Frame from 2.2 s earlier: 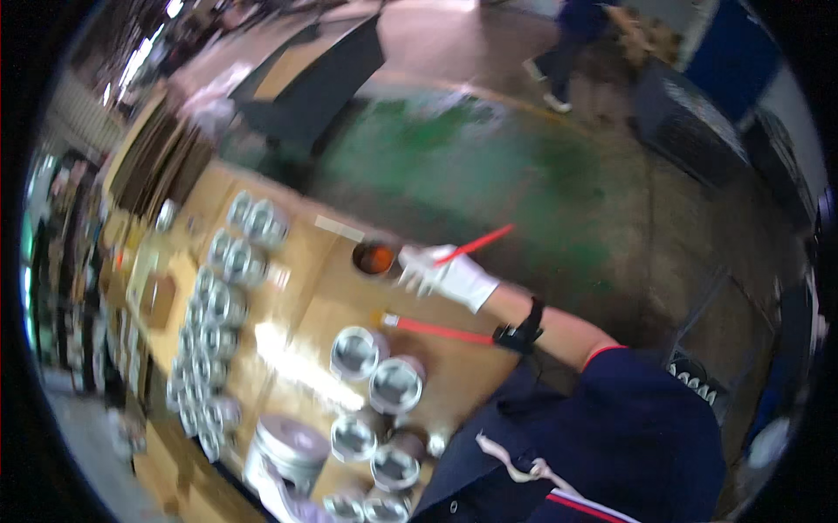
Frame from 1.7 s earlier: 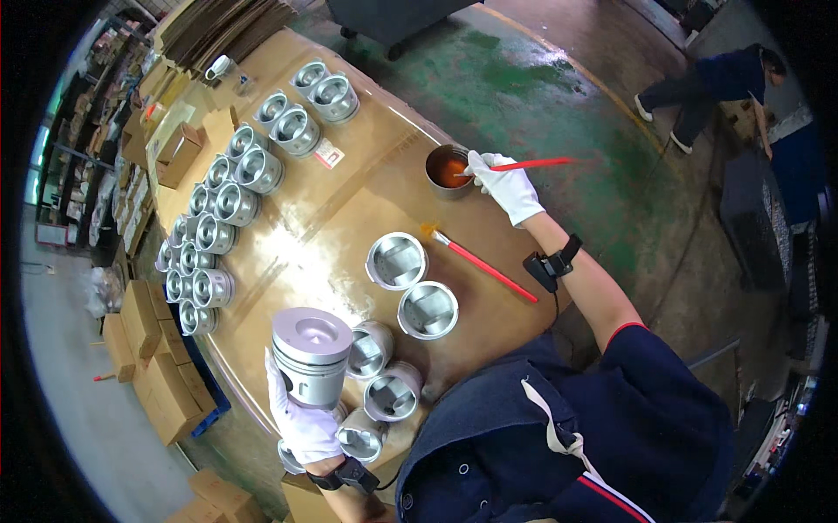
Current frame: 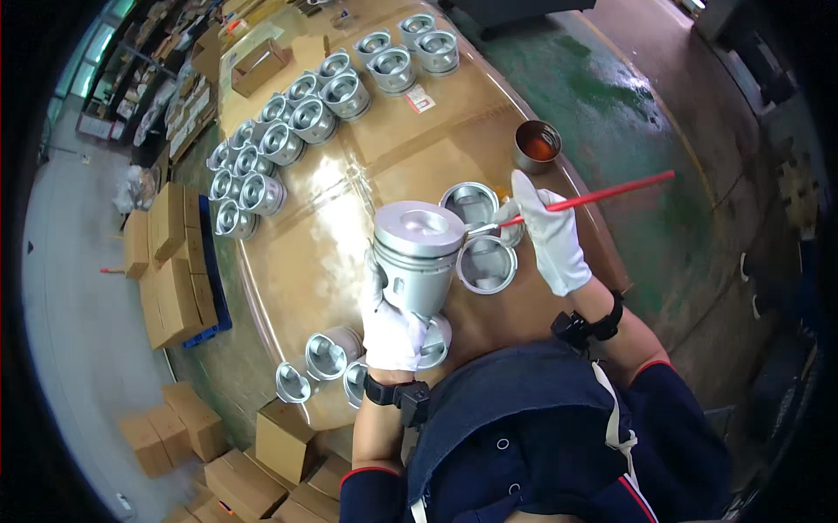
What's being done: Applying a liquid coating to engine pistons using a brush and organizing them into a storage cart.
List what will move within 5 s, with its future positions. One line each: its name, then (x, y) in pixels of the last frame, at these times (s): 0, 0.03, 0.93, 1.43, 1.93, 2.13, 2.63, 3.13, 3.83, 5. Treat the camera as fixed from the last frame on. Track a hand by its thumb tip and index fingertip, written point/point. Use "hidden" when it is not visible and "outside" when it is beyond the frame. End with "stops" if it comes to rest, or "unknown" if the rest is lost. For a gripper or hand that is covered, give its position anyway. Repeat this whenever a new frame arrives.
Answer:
thin red-handled brush: (571, 203) (573, 201) (553, 353) (586, 238) (585, 219) (602, 174) (603, 164) (531, 212) (527, 181) (597, 175)
silver engine piston: (416, 255) (417, 256) (424, 273) (310, 189) (292, 170) stops
silver engine piston: (405, 291) (405, 291) (405, 291) (405, 291) (405, 291) (408, 289) (393, 276) (411, 233) (412, 239) (328, 142)
left hand: (410, 274)/(397, 244) (406, 274)/(394, 243) (428, 271)/(429, 263) (320, 185)/(312, 190) (345, 183)/(337, 187) (419, 274)/(398, 280) (412, 281)/(385, 272) (365, 231)/(384, 219) (421, 237)/(415, 232) (477, 219)/(463, 218)
right hand: (516, 181)/(500, 220) (514, 177)/(499, 217) (469, 296)/(488, 299) (523, 229)/(525, 246) (526, 202)/(521, 213) (564, 145)/(548, 164) (570, 135)/(555, 154) (482, 173)/(463, 211) (442, 194)/(450, 212) (560, 144)/(545, 158)

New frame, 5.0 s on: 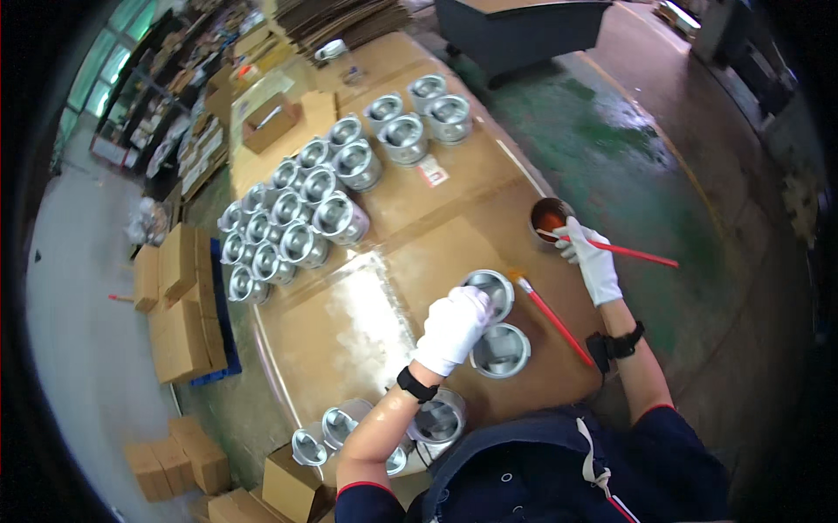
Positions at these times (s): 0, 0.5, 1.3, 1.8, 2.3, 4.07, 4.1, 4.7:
thin red-handled brush: (609, 248) (606, 235) (570, 273) (556, 324) (584, 288) (587, 240) (581, 233) (589, 296)
silver engine piston: (486, 297) (481, 290) (441, 296) (440, 307) (383, 198) (374, 192) stops
silver engine piston: (499, 350) (499, 350) (499, 350) (499, 350) (499, 350) (466, 289) (467, 292) (451, 225)
left hand: (491, 302)/(477, 302) (514, 303)/(479, 301) (430, 309)/(414, 288) (447, 301)/(444, 301) (399, 200)/(390, 202) (423, 286)/(435, 271) (423, 285)/(436, 271) (461, 225)/(449, 223)
right hand: (573, 219)/(558, 232) (571, 215)/(563, 229) (522, 244)/(503, 277) (480, 302)/(487, 301) (521, 282)/(518, 291) (540, 222)/(526, 257) (537, 219)/(525, 254) (519, 294)/(513, 283)

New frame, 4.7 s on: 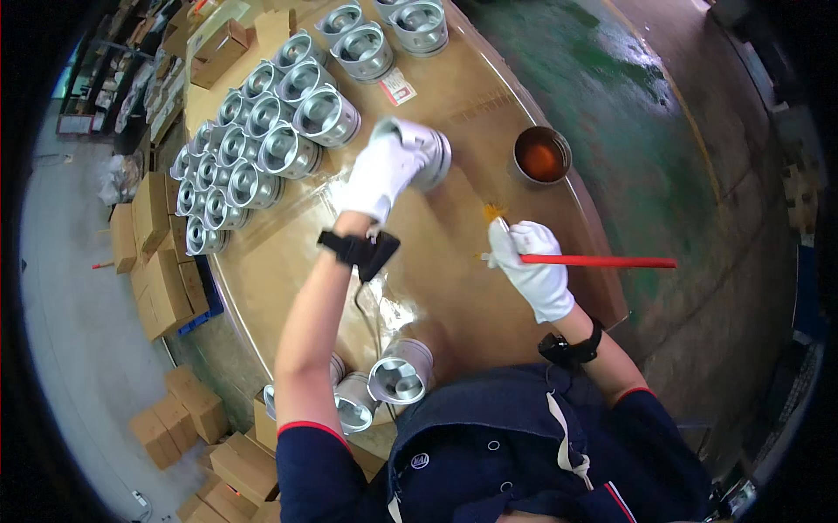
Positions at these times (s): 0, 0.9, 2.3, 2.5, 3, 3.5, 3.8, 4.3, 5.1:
thin red-handled brush: (579, 260) (611, 226) (588, 214) (579, 176) (570, 287) (581, 271) (606, 237) (613, 197) (578, 282)
silver engine piston: (412, 154) (376, 86) stops
silver engine piston: (401, 373) (397, 384) (430, 253) (441, 270) (453, 134) (447, 54) stops
silver engine piston: (306, 386) (306, 386) (306, 386) (306, 386) (306, 386) (306, 386) (306, 386) (313, 378) (364, 312)
left hand: (424, 155)/(410, 152) (425, 407)/(412, 398) (375, 253)/(399, 230) (439, 264)/(442, 253) (468, 128)/(451, 137) (477, 98)/(462, 78) (427, 307)/(416, 299) (311, 360)/(300, 362) (343, 307)/(355, 277)
right hand: (493, 246)/(485, 232) (560, 184)/(536, 198) (534, 181)/(509, 220) (505, 167)/(499, 211) (500, 255)/(502, 251) (511, 250)/(511, 242) (557, 194)/(537, 204) (578, 160)/(556, 168) (511, 239)/(489, 272)

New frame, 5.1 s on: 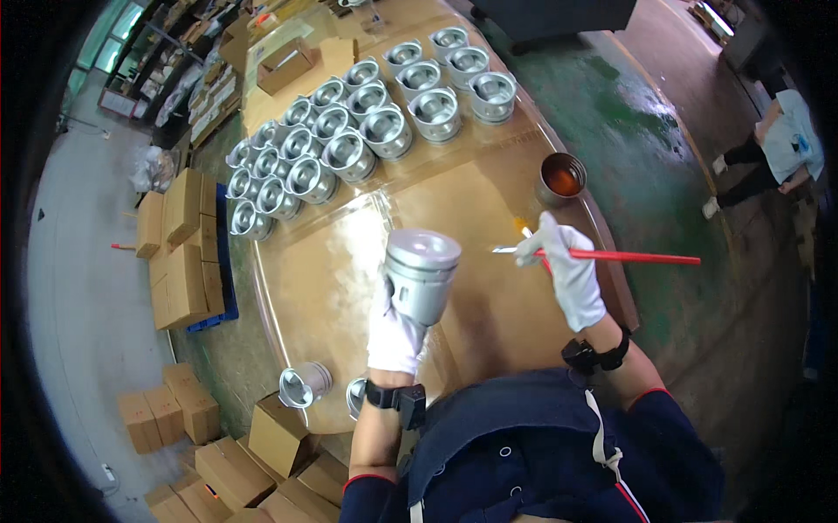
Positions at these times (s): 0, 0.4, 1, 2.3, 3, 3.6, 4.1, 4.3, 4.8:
thin red-handled brush: (596, 255) (595, 246) (555, 315) (581, 283) (609, 203) (608, 209) (611, 231) (614, 261) (604, 265)
silver engine piston: (420, 275) (459, 267) (479, 243) (521, 129) stops
silver engine piston: (359, 397) (359, 397) (359, 397) (359, 397) (359, 397) (368, 387) (396, 318) (434, 277) (469, 261)
left hand: (397, 276)/(408, 258) (442, 276)/(437, 253) (472, 232)/(470, 235) (408, 374)/(404, 365) (390, 430)/(376, 416) (390, 394)/(358, 386) (393, 296)/(405, 281) (409, 273)/(428, 252) (476, 272)/(459, 247)
right hand: (544, 218)/(526, 249) (549, 216)/(527, 253) (509, 290)/(509, 287) (542, 262)/(550, 275) (582, 173)/(567, 183) (581, 190)/(578, 183) (583, 200)/(567, 215) (567, 219)/(543, 235) (552, 229)/(532, 259)

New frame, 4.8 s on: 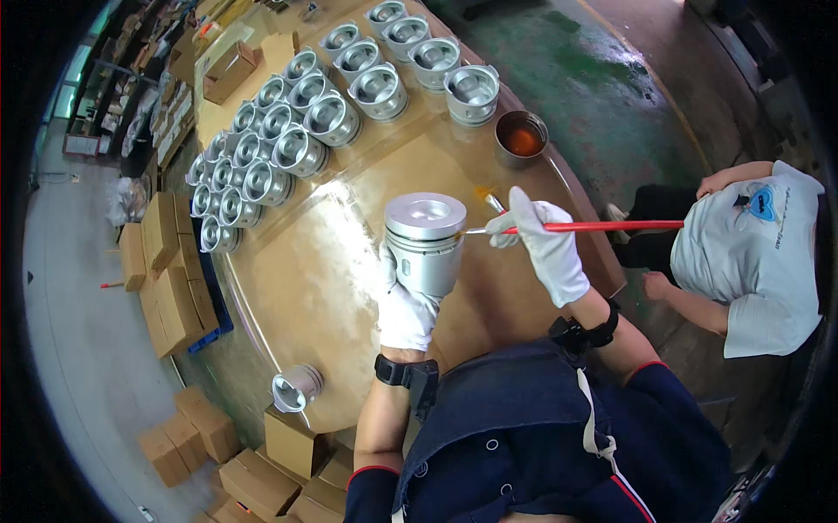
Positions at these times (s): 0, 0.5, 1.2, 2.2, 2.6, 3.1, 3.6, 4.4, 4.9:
thin red-handled brush: (574, 228) (562, 237) (579, 243) (585, 168) (509, 261) (499, 173) (507, 317) (519, 268) (537, 258)
silver engine piston: (424, 242) (441, 251) (418, 110) stops
silver engine piston: (296, 388) (296, 388) (296, 388) (319, 367) (375, 283) (387, 298) (390, 237) (374, 139) (374, 139)
left hand: (434, 253)/(415, 227) (450, 245)/(445, 244) (438, 135)/(426, 127) (318, 361)/(316, 357) (340, 293)/(356, 268) (372, 291)/(385, 275) (384, 229)/(392, 226) (411, 274)/(403, 289) (486, 372)/(465, 381)
right hand: (508, 195)/(493, 230) (482, 232)/(476, 213) (512, 243)/(505, 219) (538, 138)/(521, 154) (431, 242)/(429, 271) (429, 187)/(436, 228) (446, 290)/(466, 297) (508, 248)/(502, 239) (492, 359)/(492, 353)

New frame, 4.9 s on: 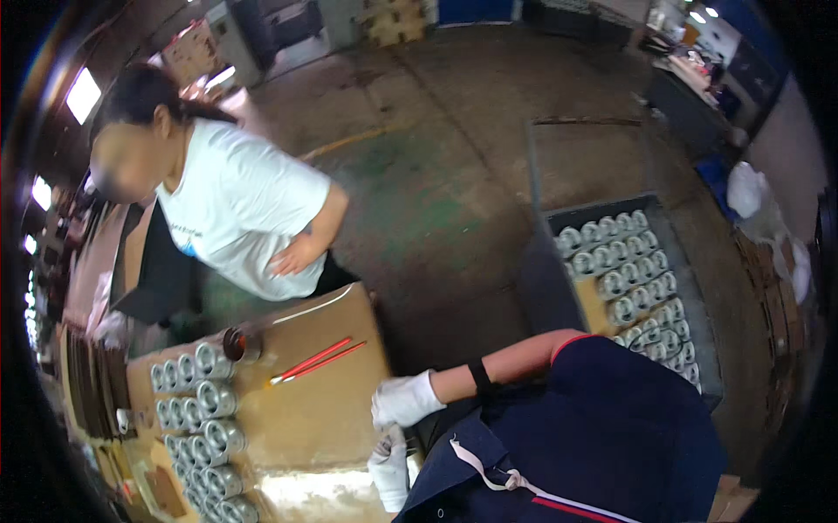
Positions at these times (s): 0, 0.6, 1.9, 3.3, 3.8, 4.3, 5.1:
left hand: (397, 432)/(404, 451) (457, 422)/(458, 427) (488, 398)/(475, 401) (504, 369)/(495, 373) (509, 358)/(502, 362) (500, 341)/(491, 342) (554, 267)/(534, 266)
right hand: (390, 424)/(387, 422) (466, 422)/(465, 416) (491, 409)/(487, 398) (520, 373)/(517, 368) (531, 363)/(528, 357) (507, 351)/(506, 342) (570, 304)/(565, 305)

